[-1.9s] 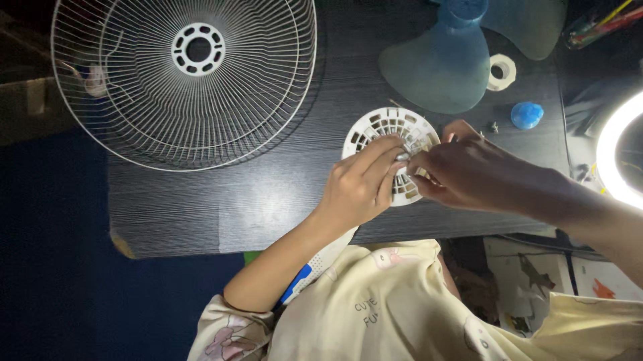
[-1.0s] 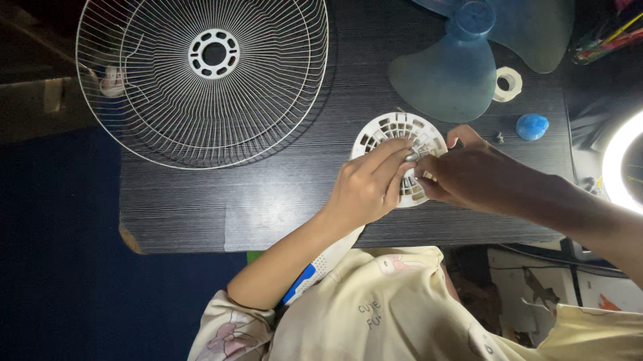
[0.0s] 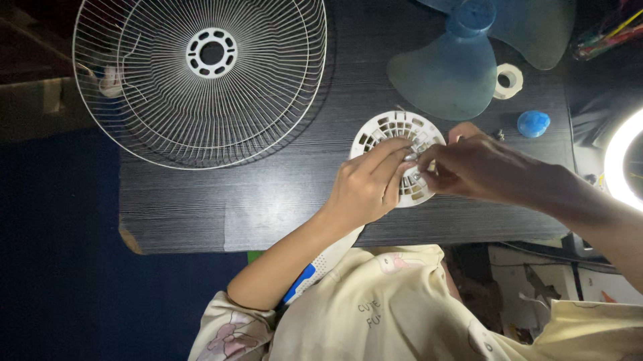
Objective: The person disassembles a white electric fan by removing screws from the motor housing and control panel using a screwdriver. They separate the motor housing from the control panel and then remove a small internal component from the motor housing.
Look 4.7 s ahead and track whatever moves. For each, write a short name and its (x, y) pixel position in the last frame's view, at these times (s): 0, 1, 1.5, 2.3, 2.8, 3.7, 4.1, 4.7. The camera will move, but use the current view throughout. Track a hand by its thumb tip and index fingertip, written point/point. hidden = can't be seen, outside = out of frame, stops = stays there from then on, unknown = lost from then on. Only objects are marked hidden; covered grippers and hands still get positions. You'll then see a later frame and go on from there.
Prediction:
small metal screw: hidden hidden hidden hidden hidden hidden (447, 164) (472, 165)
right hand: (428, 183)/(422, 167) (436, 191)/(421, 177) (426, 187)/(422, 182) (426, 184)/(422, 175) (427, 189)/(424, 178) (426, 187)/(427, 175) (452, 171)/(477, 153) (477, 168)/(506, 164)

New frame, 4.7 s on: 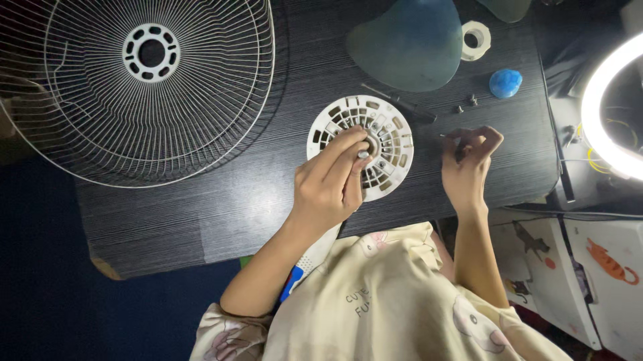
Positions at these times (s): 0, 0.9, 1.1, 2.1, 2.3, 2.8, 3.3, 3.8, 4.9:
white fan motor housing with control panel: (360, 148) (357, 155) (363, 175) (357, 193) (357, 190) (354, 188) (354, 190) (354, 191) (345, 195)
left hand: (357, 151)/(361, 145) (353, 163)/(357, 153) (358, 190)/(366, 180) (348, 225)/(351, 213) (348, 226)/(352, 216) (346, 229)/(352, 218) (347, 230)/(351, 224) (348, 228)/(355, 221) (336, 223)/(342, 216)
right hand: (448, 137)/(476, 130) (393, 216)/(436, 144) (371, 242)/(439, 155) (367, 262)/(397, 181) (367, 258)/(397, 179) (355, 250)/(395, 185) (360, 247)/(392, 186) (371, 244)/(392, 185) (380, 246)/(388, 183)

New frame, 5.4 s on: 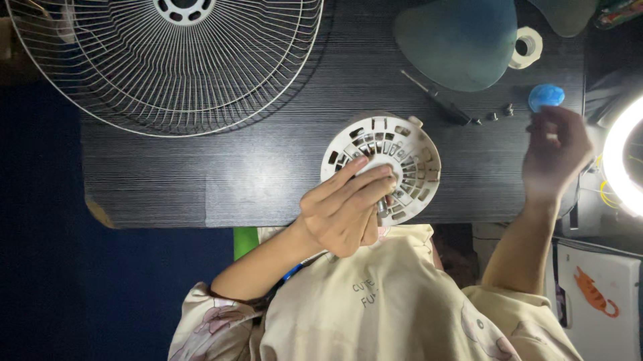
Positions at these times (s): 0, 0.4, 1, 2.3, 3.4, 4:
black-handled screwdriver: (440, 99) (440, 99) (440, 99) (438, 92) (482, 228) (447, 237)
small metal screw: (493, 116) (493, 120) hidden (397, 191) stops
right hand: (536, 119)/(542, 110) (496, 124)/(499, 114) (471, 186)/(478, 185) (447, 122)/(469, 100) (498, 244)/(532, 212) (444, 250)/(466, 227)

